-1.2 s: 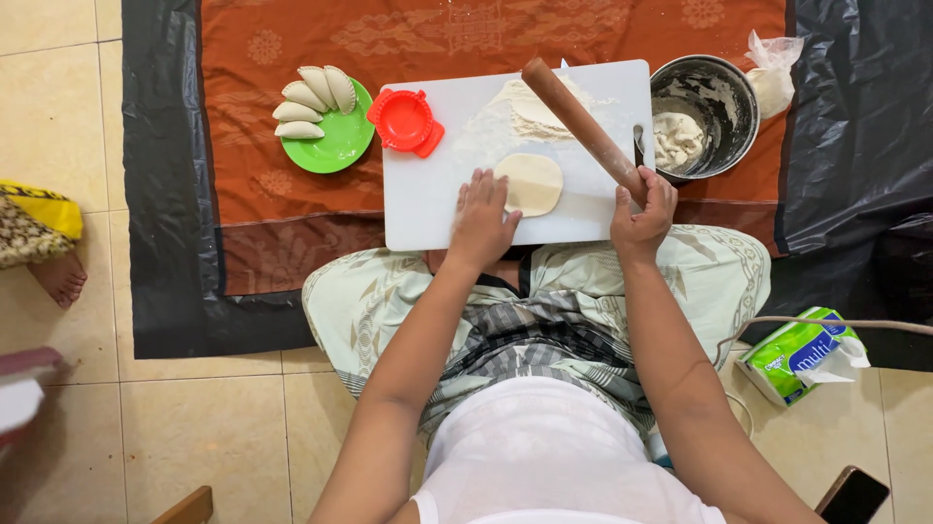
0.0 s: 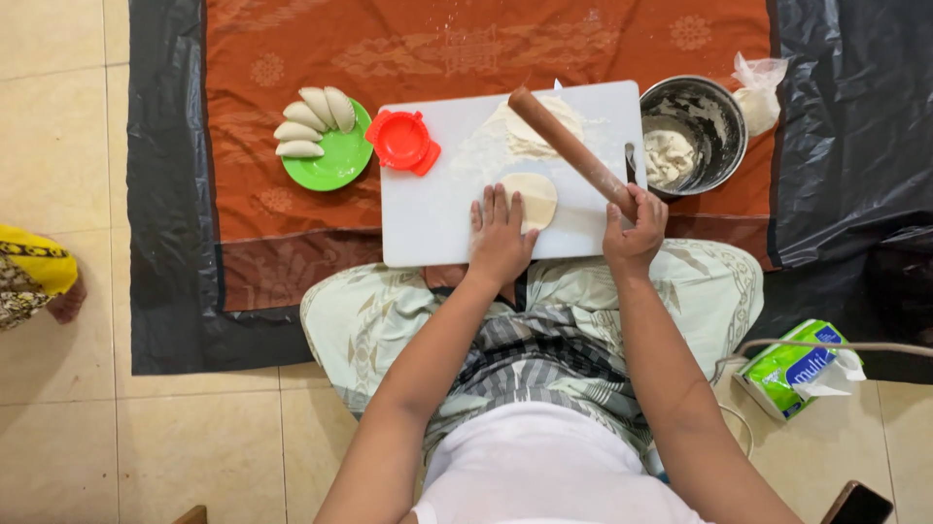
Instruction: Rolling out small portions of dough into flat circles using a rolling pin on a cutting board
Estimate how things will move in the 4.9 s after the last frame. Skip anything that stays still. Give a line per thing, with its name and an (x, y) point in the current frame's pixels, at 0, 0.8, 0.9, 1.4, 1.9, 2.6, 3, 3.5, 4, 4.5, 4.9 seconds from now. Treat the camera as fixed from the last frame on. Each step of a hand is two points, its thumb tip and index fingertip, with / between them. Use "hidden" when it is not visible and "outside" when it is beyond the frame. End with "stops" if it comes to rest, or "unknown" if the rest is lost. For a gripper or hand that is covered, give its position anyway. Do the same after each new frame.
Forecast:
wooden rolling pin: (577, 157) (541, 202) (537, 216) (533, 186) (533, 186) (539, 190) (538, 179) (547, 199) (592, 148) stops
left hand: (537, 232)/(517, 196) (493, 216)/(473, 185) (501, 206)/(479, 169) (505, 140)/(481, 107) (510, 148)/(485, 109) (515, 179)/(491, 139) (509, 154)/(484, 122) (422, 212)/(416, 189) (524, 188)/(504, 170) (522, 198)/(501, 189) (540, 231)/(531, 195)
right hand: (607, 205)/(626, 191) (589, 225)/(596, 202) (580, 231)/(584, 208) (567, 151)/(578, 131) (573, 135)/(587, 119) (572, 173)/(590, 149) (567, 153)/(583, 127) (583, 217)/(595, 195) (622, 192)/(640, 178) stops

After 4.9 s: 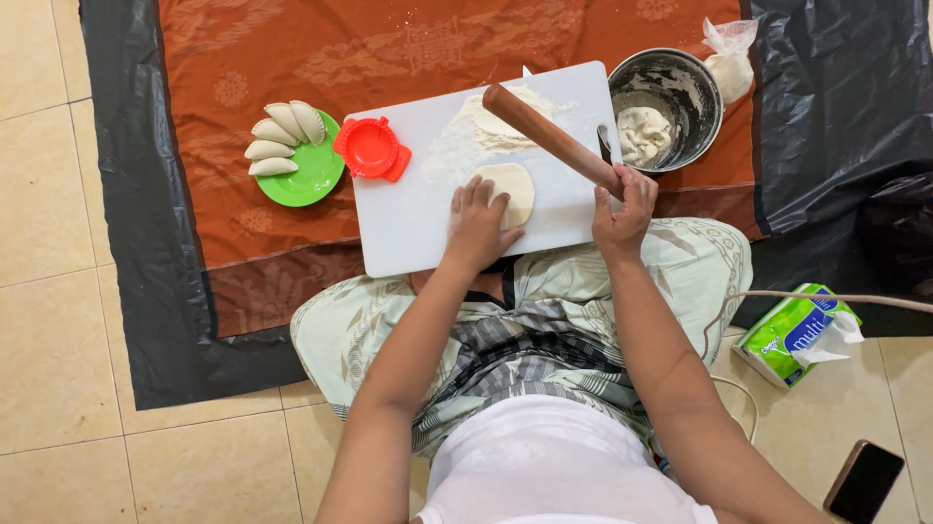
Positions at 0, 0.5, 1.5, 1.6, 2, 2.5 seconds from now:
left hand: (520, 232)/(507, 197) (524, 218)/(519, 219) (498, 185)/(497, 175) (497, 184)/(500, 174) (503, 196)/(497, 178) (505, 198)/(500, 180)

